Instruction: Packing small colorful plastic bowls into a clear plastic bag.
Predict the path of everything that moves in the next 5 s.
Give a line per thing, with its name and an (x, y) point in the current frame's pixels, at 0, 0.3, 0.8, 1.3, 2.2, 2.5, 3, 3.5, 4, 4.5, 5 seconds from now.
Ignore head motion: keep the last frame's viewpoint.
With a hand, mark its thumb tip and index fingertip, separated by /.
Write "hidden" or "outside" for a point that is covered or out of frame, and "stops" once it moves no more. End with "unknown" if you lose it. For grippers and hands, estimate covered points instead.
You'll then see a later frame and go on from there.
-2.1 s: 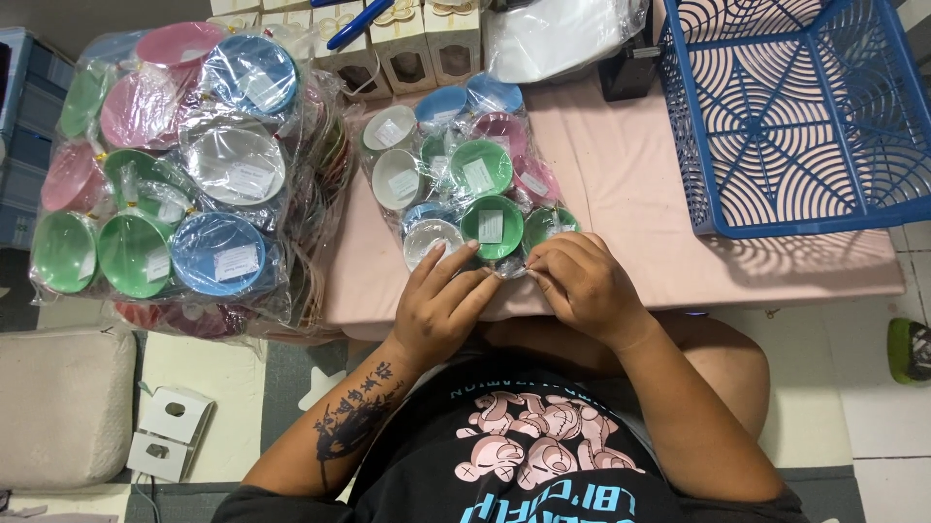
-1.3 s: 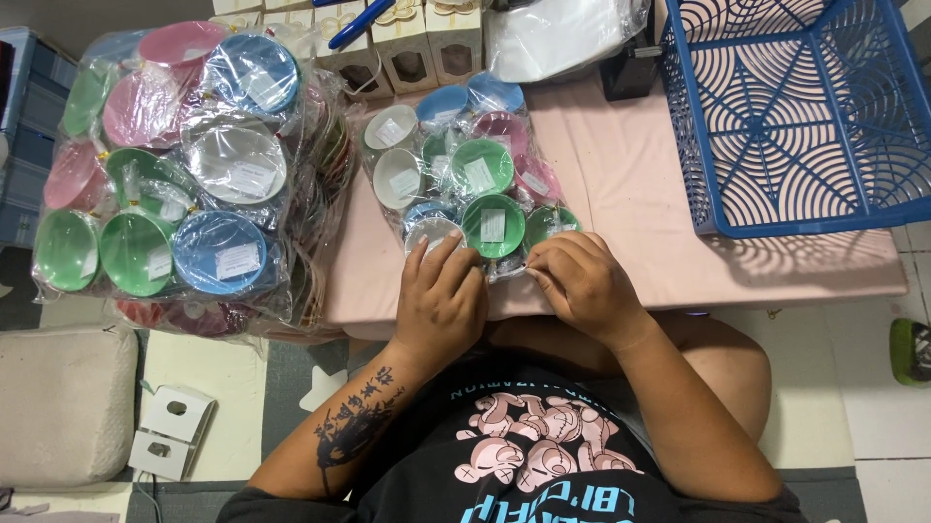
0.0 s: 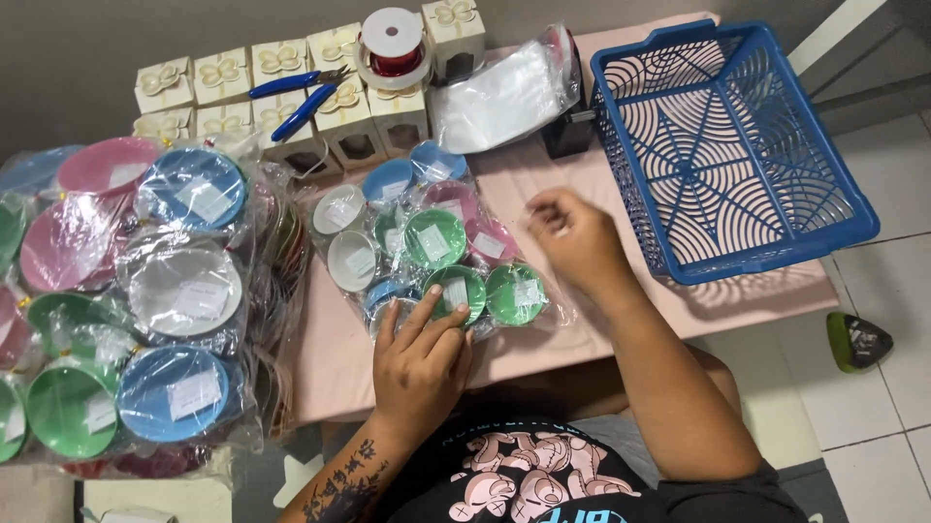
right hand: (530, 227)/(529, 212) (558, 161)/(608, 132) (567, 148)/(612, 114) (509, 107)/(527, 58) (625, 121)/(611, 103) (587, 106)/(576, 121) (583, 104)/(578, 120) (588, 123)/(583, 139) (588, 137)/(578, 157) (580, 135)/(567, 150) (553, 196)/(547, 187)

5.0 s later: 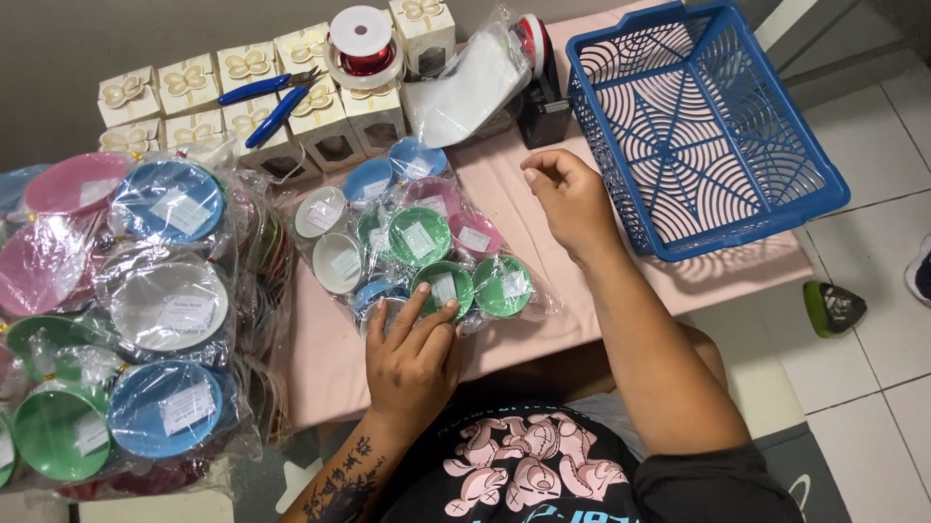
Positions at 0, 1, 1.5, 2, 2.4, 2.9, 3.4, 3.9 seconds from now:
clear bag of small colorful bowls: (413, 243) (390, 241) (384, 240) (384, 237) (382, 233) (391, 234) (401, 236) (408, 237)
left hand: (455, 325)/(455, 321) (453, 315)/(449, 321) (454, 314)/(447, 323) (455, 314)/(446, 323) (452, 314)/(447, 318) (453, 315)/(449, 320) (448, 317)/(445, 323) (433, 322)/(431, 326)
right hand: (532, 178)/(525, 169) (484, 314)/(476, 313) (482, 309)/(470, 302) (479, 302)/(455, 290) (475, 291)/(451, 271) (470, 258)/(463, 229) (513, 280)/(512, 230) (516, 309)/(515, 307)

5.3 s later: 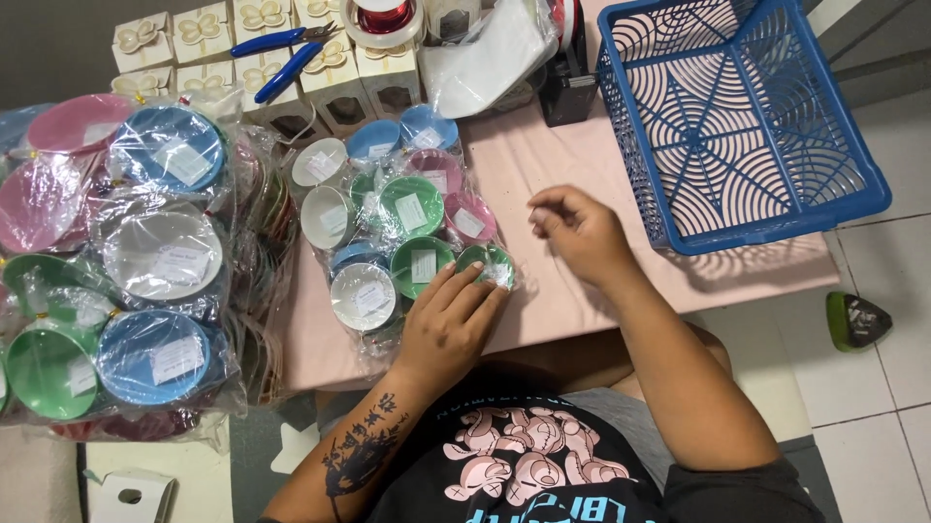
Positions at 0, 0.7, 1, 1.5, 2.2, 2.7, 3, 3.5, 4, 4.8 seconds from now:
left hand: (503, 297)/(504, 285) (495, 301)/(502, 281) (496, 300)/(502, 282) (495, 302)/(502, 283) (497, 304)/(502, 287) (503, 301)/(504, 294) (506, 303)/(505, 296) (502, 306)/(502, 295) (501, 301)/(501, 294) (498, 299)/(491, 301)
right hand: (538, 219)/(531, 204) (597, 65)/(584, 72) (584, 64)/(578, 74) (589, 76)/(579, 87) (585, 97)/(572, 107) (573, 134)/(563, 142) (546, 154)/(543, 148) (525, 276)/(521, 275) (527, 278)/(523, 286) (518, 264)/(517, 278)

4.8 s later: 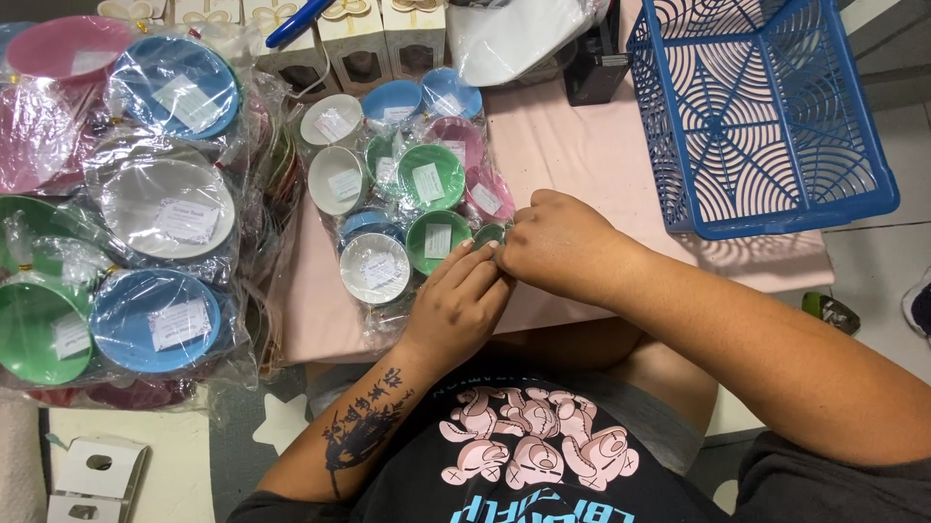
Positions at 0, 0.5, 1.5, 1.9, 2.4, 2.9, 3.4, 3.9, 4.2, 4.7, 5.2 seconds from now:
clear bag of small colorful bowls: (410, 186) (411, 184) (415, 189) (418, 188) (419, 193) (447, 198) (451, 202) (447, 198) stops
left hand: (514, 274)/(506, 276) (516, 273)/(511, 275) (513, 280)/(514, 275) (509, 282)/(516, 271) (404, 321)/(361, 264) (465, 335)/(453, 302) (461, 342)/(453, 327) (449, 339)/(449, 329) (436, 325)/(438, 321) (437, 320)/(434, 322) (437, 312)/(430, 319)
right hand: (533, 242)/(532, 256) (523, 240)/(515, 243) (553, 267)/(529, 265) (539, 277)/(526, 247) (520, 314)/(515, 286) (546, 290)/(542, 267) (466, 335)/(456, 333) (461, 332)/(460, 327) (453, 318)/(458, 315) (452, 321)/(465, 308) (459, 296)/(476, 295)

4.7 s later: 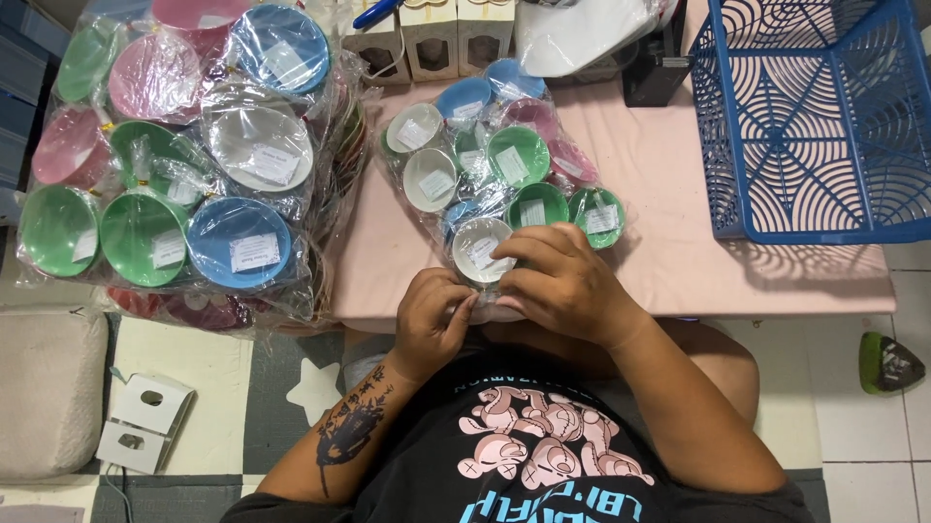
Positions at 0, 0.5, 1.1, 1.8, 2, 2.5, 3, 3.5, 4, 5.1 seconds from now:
clear bag of small colorful bowls: (499, 177) (501, 172) (511, 160) (512, 160) (512, 162) (513, 168) (515, 170) (504, 176) stops
right hand: (492, 293)/(505, 282) (501, 271)/(517, 272) (696, 50)/(694, 44) (705, 37)/(691, 42) (696, 61)/(683, 65) (687, 88)/(677, 87) (657, 115)/(647, 115) (555, 252)/(554, 239) (501, 301)/(495, 287) (500, 297)/(493, 280)

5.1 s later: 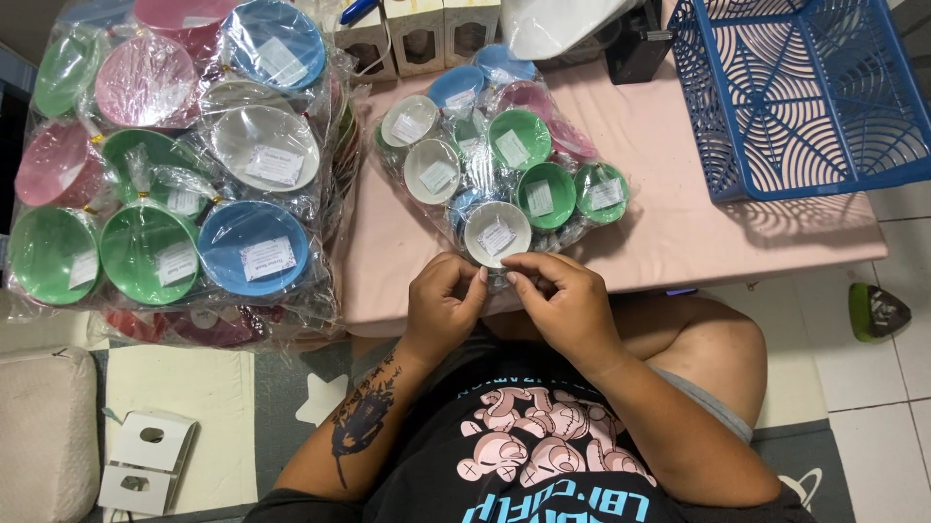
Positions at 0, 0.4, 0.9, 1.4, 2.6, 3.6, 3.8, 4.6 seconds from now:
clear bag of small colorful bowls: (500, 160) (500, 159) (501, 163) (487, 178) (575, 141) (534, 185) (537, 187) (543, 188)
left hand: (485, 269)/(480, 283) (482, 269)/(479, 283) (477, 273)/(465, 259) (474, 238)/(443, 194) (474, 197)/(403, 123) (572, 217)/(553, 151) (569, 211)/(550, 142) (489, 163)/(427, 120)
right hand: (511, 278)/(502, 262) (513, 277)/(507, 261) (537, 268)/(574, 244) (529, 204)/(530, 151) (650, 195)/(690, 165) (588, 180)/(599, 126) (571, 171)/(585, 119) (615, 146)/(636, 141)

